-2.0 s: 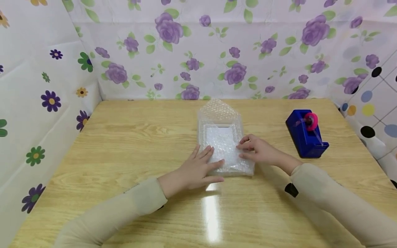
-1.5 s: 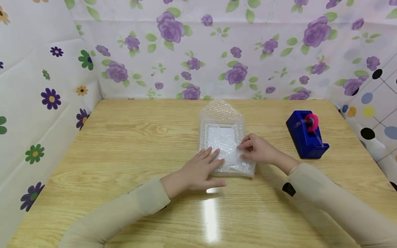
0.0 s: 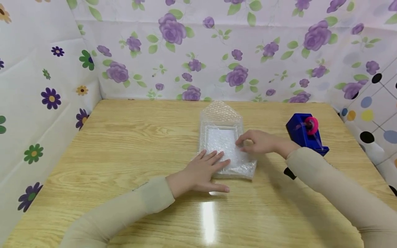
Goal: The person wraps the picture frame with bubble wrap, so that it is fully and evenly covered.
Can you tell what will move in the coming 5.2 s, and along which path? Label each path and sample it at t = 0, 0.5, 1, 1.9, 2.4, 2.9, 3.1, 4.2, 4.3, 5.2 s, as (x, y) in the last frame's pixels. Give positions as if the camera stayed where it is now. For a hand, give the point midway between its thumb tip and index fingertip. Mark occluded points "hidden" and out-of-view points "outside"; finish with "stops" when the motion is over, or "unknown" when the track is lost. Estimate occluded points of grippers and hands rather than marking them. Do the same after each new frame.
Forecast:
right hand: (235, 145) (234, 113) (231, 109) (221, 108) (222, 105) (221, 112) (221, 118) (222, 132) (222, 133) (220, 142)

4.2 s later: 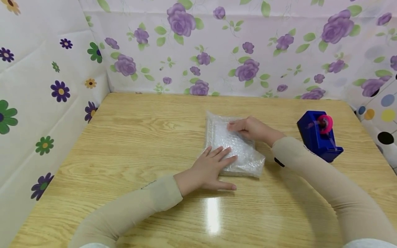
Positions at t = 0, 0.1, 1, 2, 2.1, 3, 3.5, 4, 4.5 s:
right hand: (230, 129) (230, 130) (228, 139) unknown

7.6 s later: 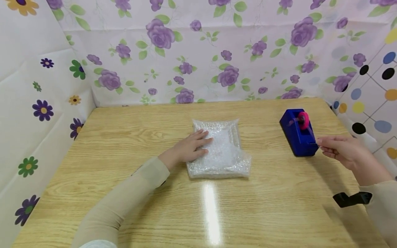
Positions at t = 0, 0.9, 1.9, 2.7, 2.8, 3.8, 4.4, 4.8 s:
strip of clear tape: (315, 137) (320, 148) (316, 149) (315, 148) (315, 148) (315, 150) (314, 153) (309, 156)
right hand: (310, 140) (317, 155) (308, 146) (308, 144) (308, 144) (308, 147) (312, 150) (305, 154)

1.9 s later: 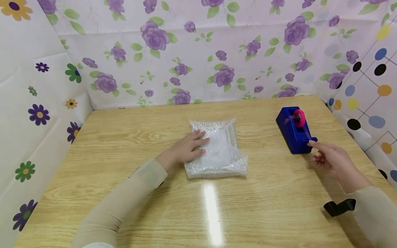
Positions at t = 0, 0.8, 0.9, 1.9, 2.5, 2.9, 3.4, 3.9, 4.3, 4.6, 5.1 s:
strip of clear tape: (311, 146) (311, 145) (310, 145) (311, 147) (310, 150) (305, 153) (291, 154) (265, 145) (243, 139) (229, 137) (219, 135)
right hand: (304, 143) (304, 141) (304, 141) (304, 144) (308, 147) (301, 151) (286, 152) (261, 144) (239, 138) (226, 135) (216, 134)

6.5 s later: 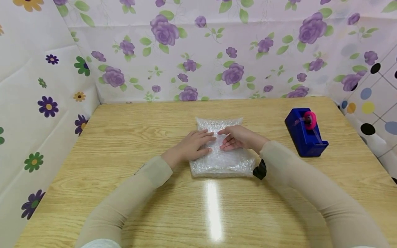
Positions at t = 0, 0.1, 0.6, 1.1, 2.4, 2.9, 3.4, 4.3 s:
right hand: (218, 133) (219, 133) (219, 133) (221, 133) (220, 135) (221, 132) (221, 125) (218, 147)

